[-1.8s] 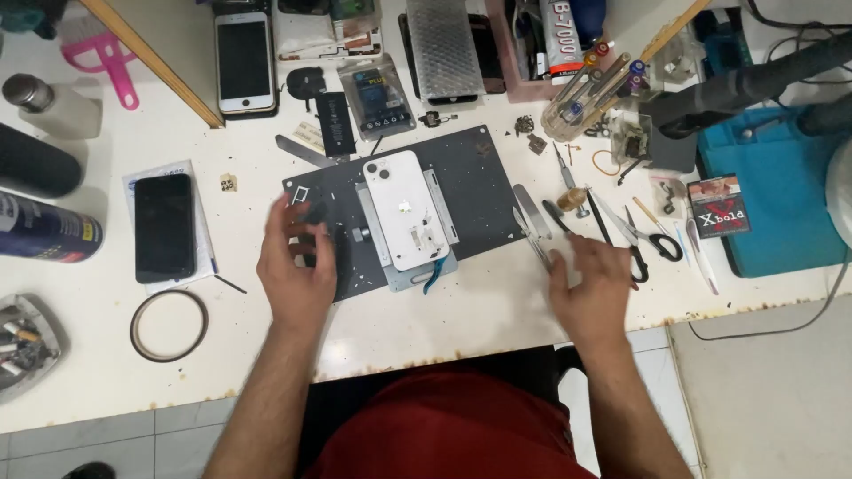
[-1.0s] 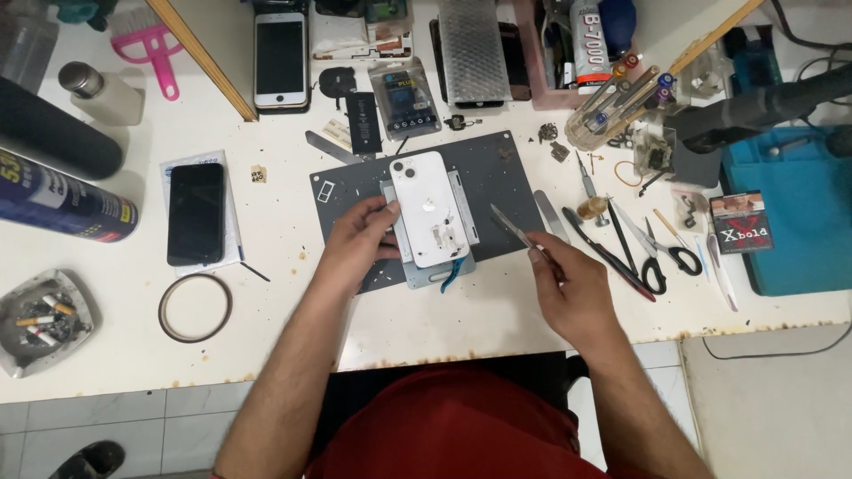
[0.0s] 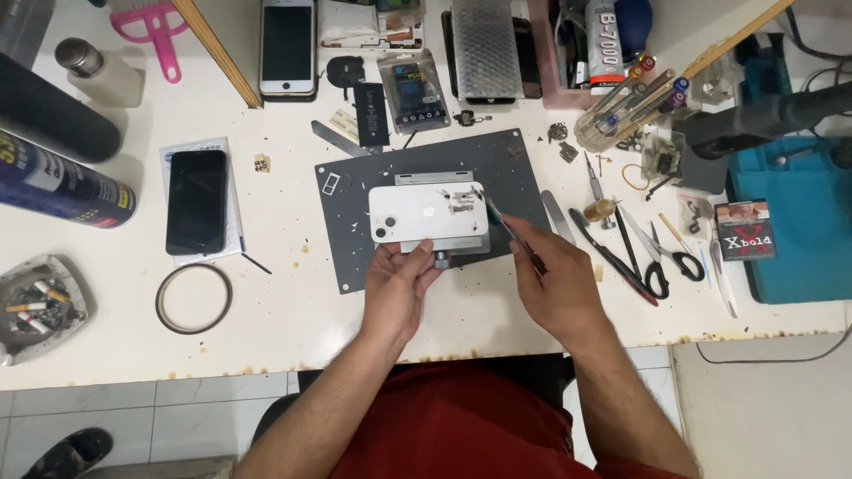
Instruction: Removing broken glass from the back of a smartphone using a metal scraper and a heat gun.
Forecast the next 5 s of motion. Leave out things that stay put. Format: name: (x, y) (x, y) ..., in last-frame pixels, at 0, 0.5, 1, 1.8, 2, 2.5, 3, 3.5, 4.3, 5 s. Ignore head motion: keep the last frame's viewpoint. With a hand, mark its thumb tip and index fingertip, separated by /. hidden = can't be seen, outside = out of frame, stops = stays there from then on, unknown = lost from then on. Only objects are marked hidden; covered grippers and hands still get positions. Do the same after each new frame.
thin metal scraper knife: (509, 229) (469, 205) (469, 205) (466, 199) (465, 198) (466, 197) (464, 199) (463, 204) (471, 197) (462, 197)
left hand: (425, 244)/(413, 243) (451, 252)/(459, 263) (446, 250)/(463, 287) (452, 242)/(467, 251) (455, 242)/(470, 246) (453, 245)/(472, 252) (453, 241)/(473, 249) stops
right hand: (519, 243)/(508, 222) (491, 227)/(476, 208) (498, 225)/(476, 211) (500, 217)/(480, 206) (501, 215)/(480, 205) (504, 217)/(480, 205) (505, 221)/(479, 206) (495, 232)/(472, 212) (504, 222)/(483, 206) (491, 220)/(472, 204)

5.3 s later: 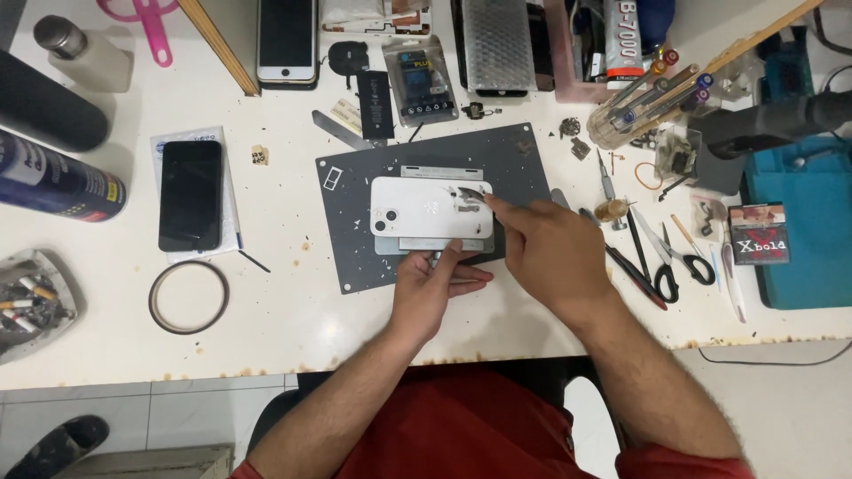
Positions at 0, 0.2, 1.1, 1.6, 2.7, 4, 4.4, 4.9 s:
thin metal scraper knife: (482, 197) (481, 193) (488, 184) (457, 186) (493, 207) (487, 193) (484, 200) (488, 200)
left hand: (461, 238)/(477, 247) (458, 238)/(474, 247) (459, 236)/(478, 272) (460, 233)/(476, 267) (461, 233)/(482, 267) (461, 237)/(477, 251) stops
right hand: (511, 220)/(495, 207) (507, 214)/(493, 203) (497, 181)/(477, 172) (471, 174)/(456, 178) (523, 217)/(501, 199) (520, 211)/(504, 204) (511, 214)/(502, 208) (515, 218)/(501, 209)

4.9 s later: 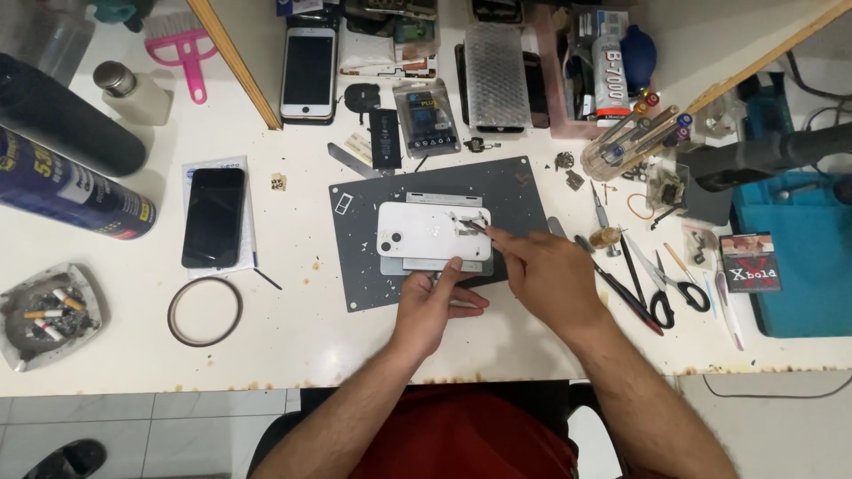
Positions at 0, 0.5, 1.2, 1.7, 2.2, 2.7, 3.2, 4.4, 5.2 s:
thin metal scraper knife: (485, 229) (486, 232) (482, 229) (491, 224) (565, 267) (572, 278) hidden hidden hidden
small tool with a round wooden handle: (604, 237) (604, 237) (604, 237) (604, 237) (604, 237) (605, 237) (554, 220) (487, 218) (485, 216)
left hand: (459, 261)/(473, 273) (460, 261)/(474, 274) (457, 261)/(472, 273) (458, 260)/(471, 271) (452, 293)/(463, 287) (393, 307)/(385, 294) (393, 306)/(385, 298) (385, 307)/(386, 304) (384, 306)/(385, 303)
right hand: (509, 245)/(496, 237) (508, 246)/(500, 241) (504, 249)/(498, 244) (509, 237)/(505, 231) (575, 279)/(571, 265) (597, 239)/(631, 223) (542, 235)/(561, 213) (491, 214)/(485, 207) (484, 211)/(481, 207)

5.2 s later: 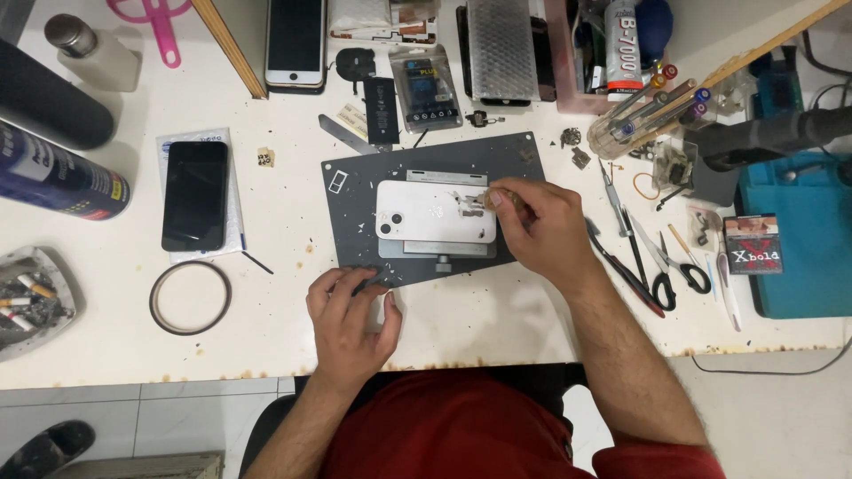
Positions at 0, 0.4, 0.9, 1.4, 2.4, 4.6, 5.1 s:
small tool with a round wooden handle: (495, 198) (497, 195) (489, 195) (490, 198) (501, 202) (605, 199) (605, 199)
left hand: (386, 293)/(388, 291) (386, 294)/(388, 292) (386, 294)/(388, 292) (386, 293)/(388, 291) (385, 292)/(387, 291) (383, 255)/(369, 281) (444, 272)/(449, 261)

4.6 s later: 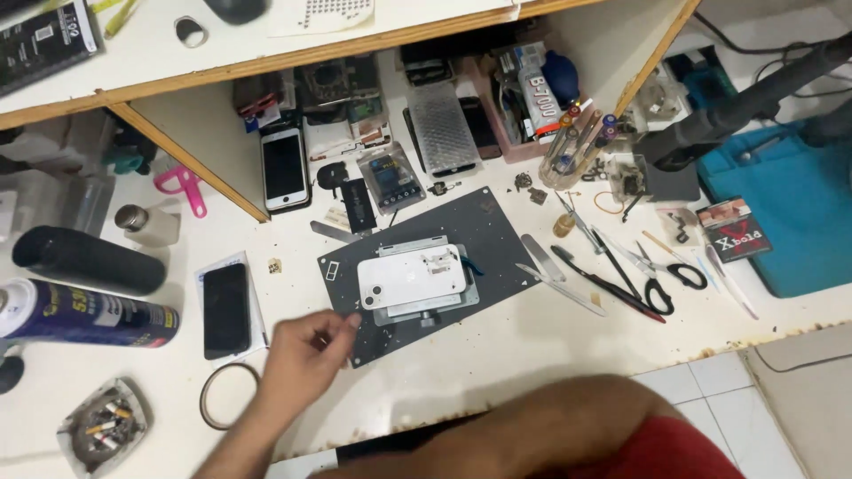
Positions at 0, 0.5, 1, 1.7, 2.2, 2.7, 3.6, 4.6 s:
thin metal scraper knife: (562, 289) (549, 280) (555, 279) (515, 268) (472, 259) (469, 257) (461, 262) (455, 262)
left hand: (361, 322)/(355, 347) (421, 325)/(433, 314) (420, 290)/(443, 302) (424, 293)/(450, 307) (425, 288)/(453, 305) (427, 297)/(454, 309) (431, 295)/(456, 310) (434, 298)/(453, 305)

